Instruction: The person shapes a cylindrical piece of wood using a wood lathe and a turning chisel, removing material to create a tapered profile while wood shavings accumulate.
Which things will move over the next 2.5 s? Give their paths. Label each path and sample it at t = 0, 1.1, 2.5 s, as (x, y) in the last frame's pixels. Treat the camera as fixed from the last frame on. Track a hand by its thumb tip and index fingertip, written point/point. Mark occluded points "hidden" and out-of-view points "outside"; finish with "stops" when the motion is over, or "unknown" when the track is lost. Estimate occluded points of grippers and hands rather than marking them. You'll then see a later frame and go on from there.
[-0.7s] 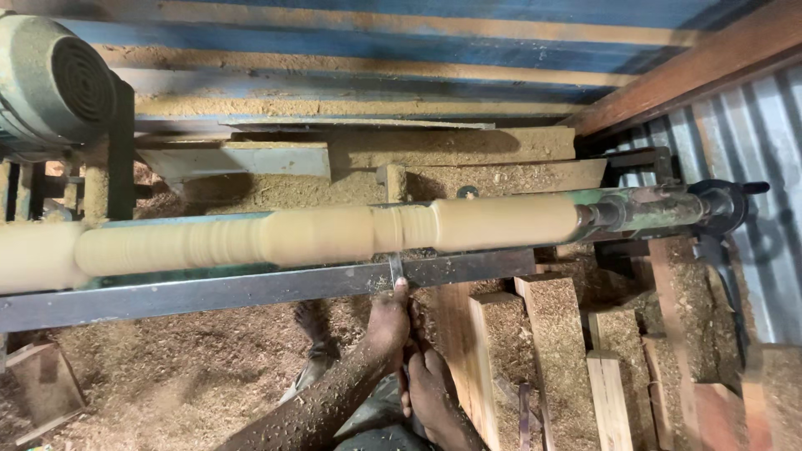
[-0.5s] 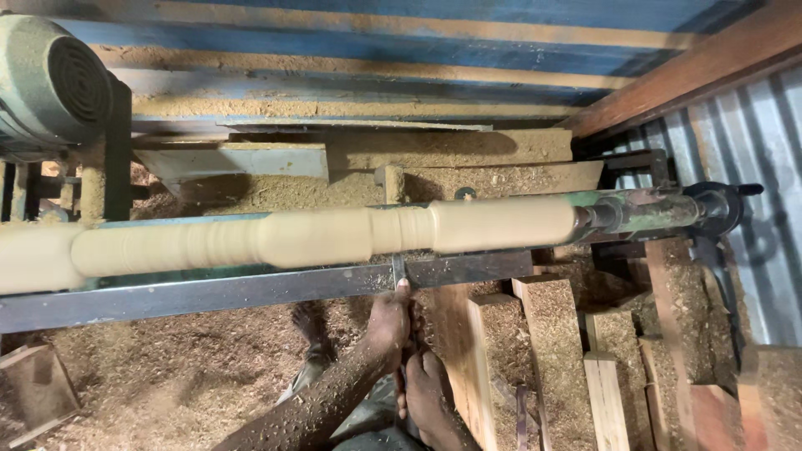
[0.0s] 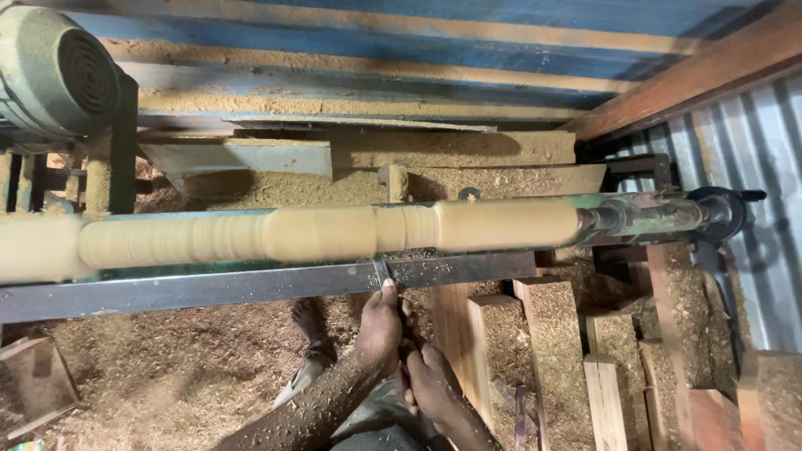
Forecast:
metal turning chisel: (403, 338) (414, 343) (423, 331)
left hand: (386, 281)/(403, 304) (404, 280)/(415, 308) (398, 275)/(418, 297)
right hand: (409, 344)/(398, 357) (420, 350)/(408, 357) (430, 339)/(430, 330)

